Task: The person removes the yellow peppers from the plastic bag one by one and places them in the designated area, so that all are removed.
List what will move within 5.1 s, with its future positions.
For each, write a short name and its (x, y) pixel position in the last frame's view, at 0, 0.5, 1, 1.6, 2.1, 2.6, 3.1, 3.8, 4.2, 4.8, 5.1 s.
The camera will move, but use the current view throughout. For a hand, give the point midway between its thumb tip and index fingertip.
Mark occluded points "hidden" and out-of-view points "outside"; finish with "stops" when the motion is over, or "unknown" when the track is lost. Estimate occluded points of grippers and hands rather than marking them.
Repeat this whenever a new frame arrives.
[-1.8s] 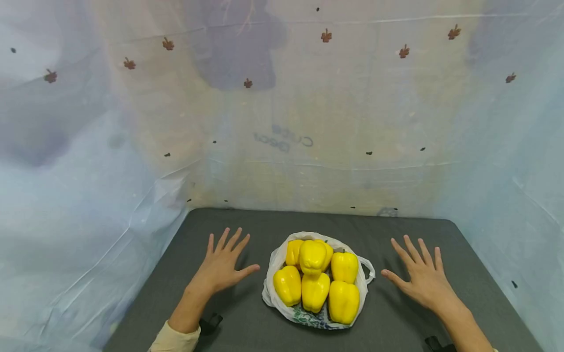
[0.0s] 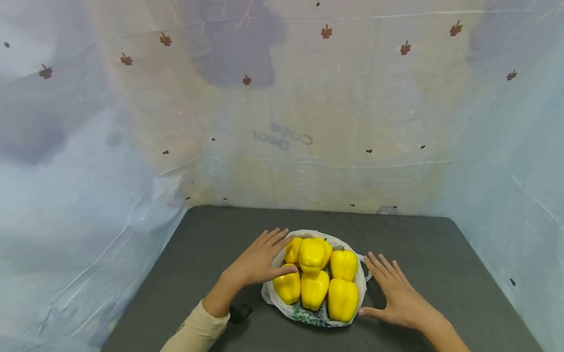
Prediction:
yellow bell pepper: (312, 254) (312, 254) (312, 254) (312, 254) (300, 248) (285, 239) (271, 235) (263, 235) stops
left hand: (291, 253) (303, 251) (308, 251) (307, 254) (295, 247) (279, 240) (265, 236) (257, 236) stops
right hand: (358, 285) (354, 291) (351, 293) (350, 294) unknown

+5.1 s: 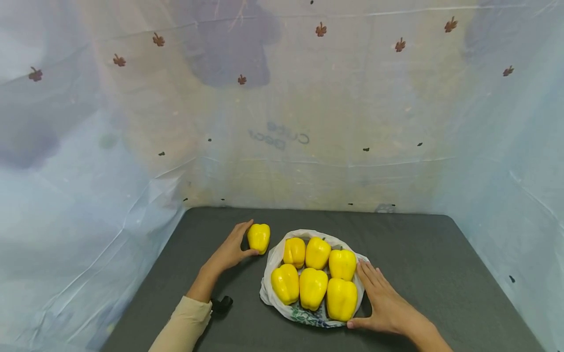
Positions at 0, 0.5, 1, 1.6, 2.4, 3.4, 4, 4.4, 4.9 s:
yellow bell pepper: (285, 284) (285, 284) (285, 284) (285, 284) (286, 283) (286, 281) (285, 277) (284, 272) (272, 257)
left hand: (252, 238) (252, 240) (263, 254) (281, 269) (281, 282) (283, 283) (281, 280) (278, 273) (266, 259)

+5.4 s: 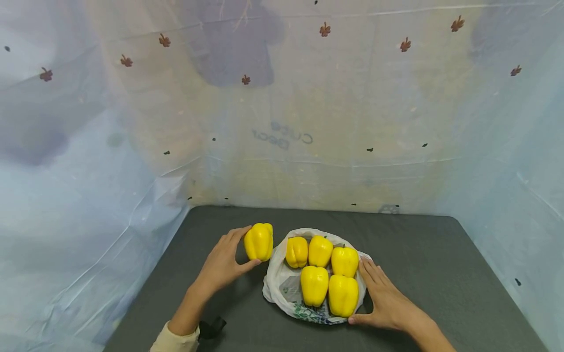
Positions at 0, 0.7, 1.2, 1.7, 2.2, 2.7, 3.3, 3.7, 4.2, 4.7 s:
yellow bell pepper: (258, 242) (241, 236) stops
left hand: (251, 247) (234, 238) (229, 237) (230, 237) (231, 238) (232, 237) (232, 237) (235, 235) (251, 240) (268, 250)

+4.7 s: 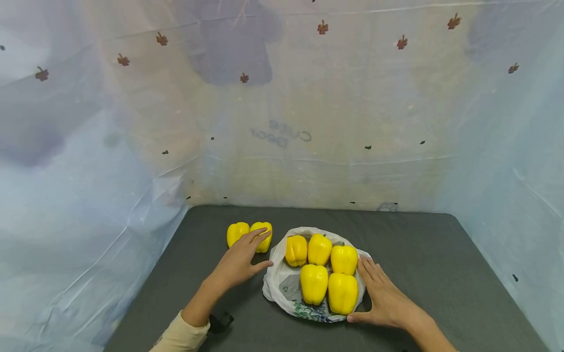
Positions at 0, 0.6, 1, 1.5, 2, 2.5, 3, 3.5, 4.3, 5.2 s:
yellow bell pepper: (314, 285) (314, 285) (314, 285) (314, 285) (315, 284) (314, 284) (314, 284) (310, 277) (296, 262) (271, 246)
left hand: (267, 249) (288, 263) (297, 269) (307, 278) (310, 283) (309, 285) (310, 284) (305, 277) (290, 263) (263, 248)

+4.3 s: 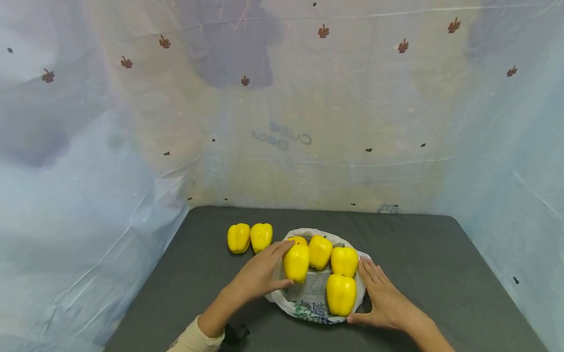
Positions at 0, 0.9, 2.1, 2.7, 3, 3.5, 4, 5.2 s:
yellow bell pepper: (296, 263) (271, 247) (238, 229) (222, 226) (217, 227) (213, 232) (214, 236) (217, 238)
left hand: (290, 264) (264, 249) (230, 232) (214, 229) (208, 229) (205, 233) (206, 237) (210, 238)

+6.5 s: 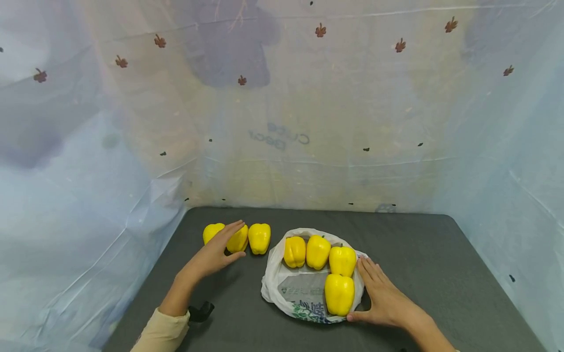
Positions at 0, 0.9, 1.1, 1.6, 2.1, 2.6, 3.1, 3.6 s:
left hand: (239, 240) (278, 255) (287, 260) (307, 275) (324, 290) (331, 294) stops

